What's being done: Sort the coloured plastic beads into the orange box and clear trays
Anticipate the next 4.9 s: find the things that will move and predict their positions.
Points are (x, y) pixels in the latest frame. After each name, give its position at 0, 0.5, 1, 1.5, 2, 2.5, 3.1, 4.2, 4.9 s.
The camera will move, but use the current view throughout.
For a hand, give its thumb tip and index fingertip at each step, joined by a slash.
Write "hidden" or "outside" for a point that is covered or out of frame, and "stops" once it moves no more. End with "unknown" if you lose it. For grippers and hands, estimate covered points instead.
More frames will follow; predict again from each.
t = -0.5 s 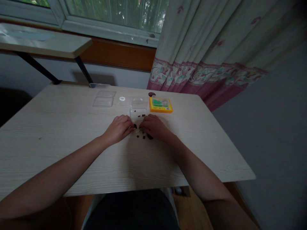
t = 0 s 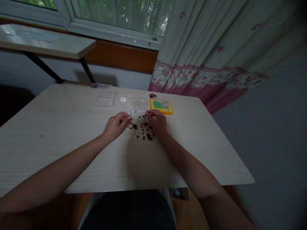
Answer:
dark brown bead: (131, 118) (135, 112) (136, 112) hidden hidden hidden hidden hidden hidden
dark brown bead: hidden hidden hidden hidden hidden (137, 127) (137, 127) (134, 116) (132, 118)
dark brown bead: hidden hidden hidden hidden hidden (146, 124) (145, 125) (146, 115) hidden
left hand: (131, 118)/(130, 120) (134, 115)/(134, 114) (135, 115)/(136, 114) (135, 117)/(136, 115) (137, 129)/(136, 126) (137, 129)/(137, 127) (135, 127)/(137, 127) (132, 116)/(133, 116) (132, 114)/(133, 114)
right hand: (147, 113)/(146, 112) (149, 111)/(147, 113) (147, 112)/(145, 115) (146, 112)/(145, 116) (148, 117)/(150, 123) (147, 126)/(145, 122) (146, 125)/(145, 125) (146, 116)/(145, 116) (144, 125)/(141, 123)

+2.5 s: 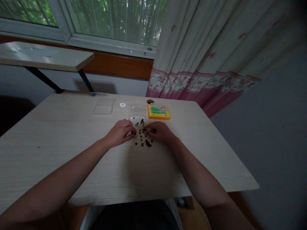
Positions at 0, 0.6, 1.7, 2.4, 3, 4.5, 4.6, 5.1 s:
dark brown bead: (135, 134) (136, 134) (132, 123) (130, 124) (130, 124) hidden hidden hidden
dark brown bead: (144, 130) (144, 131) (144, 121) hidden hidden hidden hidden hidden
left hand: (135, 136)/(135, 134) (134, 134)/(136, 134) (130, 123)/(131, 123) (130, 121)/(132, 121) (131, 133)/(128, 131) (130, 123)/(129, 124) (130, 121)/(129, 122) (130, 120)/(130, 122)
right hand: (146, 132)/(144, 129) (145, 132)/(143, 131) (144, 122)/(143, 123) (143, 132)/(140, 130) (142, 132)/(139, 130) (146, 119)/(144, 119) stops

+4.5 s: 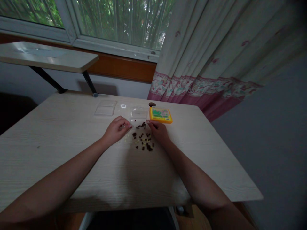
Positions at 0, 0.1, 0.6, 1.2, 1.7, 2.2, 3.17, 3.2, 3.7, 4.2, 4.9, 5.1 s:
left hand: (131, 125)/(130, 127) (131, 123)/(130, 125) (132, 123)/(131, 124) (133, 135)/(133, 132) (133, 136)/(133, 134) (133, 135)/(133, 134) (132, 124)/(132, 123) (132, 124)/(133, 123) (137, 136)/(135, 133) stops
right hand: (148, 122)/(145, 122) (148, 122)/(145, 122) (147, 124)/(144, 124) (145, 134)/(143, 132) (144, 136)/(141, 134) (144, 135)/(142, 134) (144, 129)/(143, 128) stops

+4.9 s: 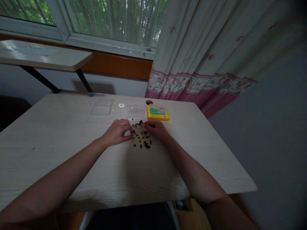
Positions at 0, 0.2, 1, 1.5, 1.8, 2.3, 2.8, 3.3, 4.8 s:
left hand: (134, 137)/(132, 133) (133, 137)/(132, 134) (133, 132)/(132, 132) (130, 122)/(129, 123) (130, 121)/(129, 122) (134, 132)/(130, 131) (133, 135)/(130, 133) (133, 136)/(132, 133) (131, 125)/(129, 125)
right hand: (143, 125)/(142, 126) (143, 126)/(142, 126) (136, 134)/(138, 133) (134, 134)/(136, 134) (139, 124)/(139, 125) (143, 120)/(143, 122) (143, 119)/(144, 121) (139, 125)/(139, 124) (135, 132)/(135, 130)

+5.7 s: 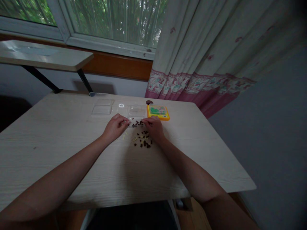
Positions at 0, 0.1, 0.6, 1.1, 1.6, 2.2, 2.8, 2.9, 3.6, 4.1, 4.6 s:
left hand: (129, 122)/(129, 122) (129, 122)/(129, 122) (136, 137)/(139, 134) (135, 135)/(135, 133) (134, 131)/(133, 130) (129, 120)/(128, 121) (135, 130)/(138, 128) (136, 133)/(140, 130) (136, 136)/(140, 134) stops
right hand: (143, 120)/(142, 121) (143, 120)/(142, 121) (143, 120)/(143, 122) (145, 129)/(144, 129) (146, 131)/(145, 131) (145, 119)/(144, 121) (148, 129)/(148, 129) (148, 130)/(147, 130) (147, 125)/(147, 126) (147, 121)/(147, 122) (147, 120)/(146, 121)

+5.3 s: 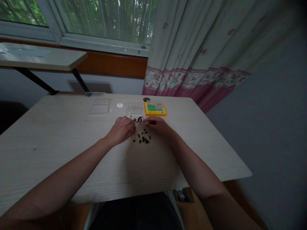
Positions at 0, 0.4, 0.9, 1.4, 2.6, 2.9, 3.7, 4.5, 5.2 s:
dark brown bead: (134, 141) (134, 141) (134, 141) (134, 141) (134, 141) (134, 141) (133, 128) (129, 119) hidden
dark brown bead: (145, 130) (145, 130) (144, 130) (145, 122) hidden hidden hidden hidden hidden
left hand: (135, 131)/(135, 130) (129, 120)/(128, 121) (127, 118)/(127, 119) (129, 121)/(129, 123) (134, 136)/(134, 132) (135, 142)/(135, 139) (133, 129)/(133, 128) (128, 120)/(130, 119) (140, 139)/(141, 136)
right hand: (145, 124)/(143, 123) (147, 131)/(145, 130) (146, 130)/(145, 130) (145, 121)/(145, 121) (147, 128)/(146, 128) (150, 134)/(147, 133) stops

